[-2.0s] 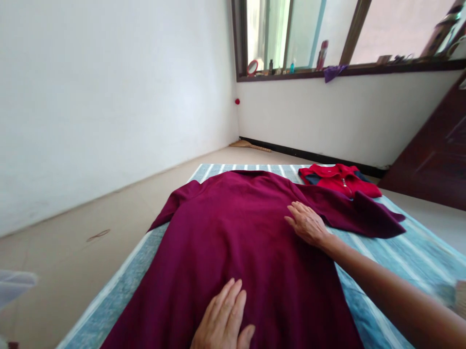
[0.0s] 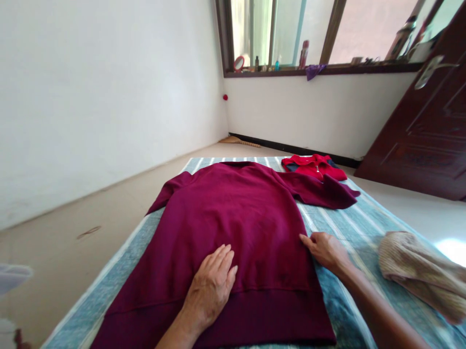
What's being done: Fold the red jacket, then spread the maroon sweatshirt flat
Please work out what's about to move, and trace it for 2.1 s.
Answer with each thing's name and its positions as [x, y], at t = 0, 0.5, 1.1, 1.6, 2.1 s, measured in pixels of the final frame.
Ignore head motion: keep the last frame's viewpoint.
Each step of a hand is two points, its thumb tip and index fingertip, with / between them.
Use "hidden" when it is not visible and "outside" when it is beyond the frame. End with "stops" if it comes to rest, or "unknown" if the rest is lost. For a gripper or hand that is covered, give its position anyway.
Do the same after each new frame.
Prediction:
right hand: [303, 236]/[311, 250] [306, 241]/[315, 260] [316, 277]/[318, 288] [319, 286]/[330, 307] [320, 304]/[327, 310]

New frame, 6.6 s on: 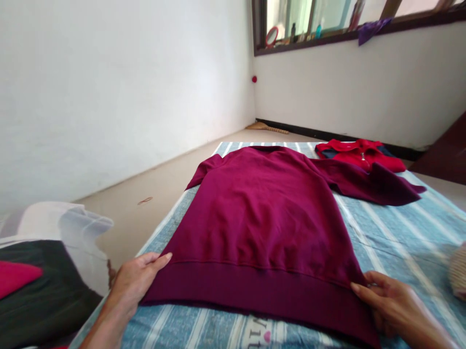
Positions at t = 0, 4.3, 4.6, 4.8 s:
maroon sweatshirt: [267, 213] [255, 202] stops

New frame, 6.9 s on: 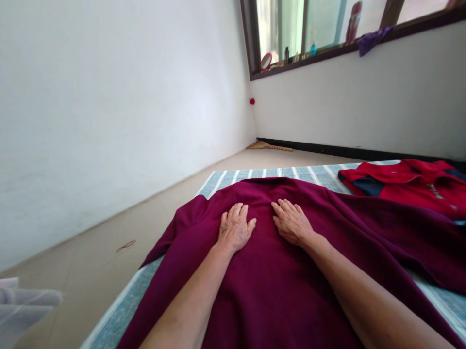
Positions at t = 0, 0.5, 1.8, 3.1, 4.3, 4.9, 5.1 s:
left hand: [253, 220]/[248, 206] [256, 220]/[258, 208] [256, 220]/[256, 209] [245, 218]/[245, 217] stops
right hand: [275, 217]/[272, 204] [275, 216]/[274, 204] [289, 204]/[295, 197] [277, 215]/[281, 211] stops

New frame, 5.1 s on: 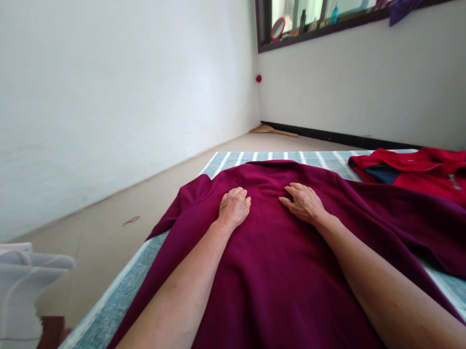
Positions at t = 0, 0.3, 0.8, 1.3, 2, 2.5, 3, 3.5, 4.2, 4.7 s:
left hand: [249, 198]/[248, 199] [249, 199]/[247, 199] [249, 199]/[248, 198] [240, 197]/[237, 197] [242, 197]/[239, 199] [241, 197]/[238, 198] [241, 197]/[239, 198] [219, 224]/[217, 212] [209, 236]/[215, 224] [210, 235]/[215, 224]

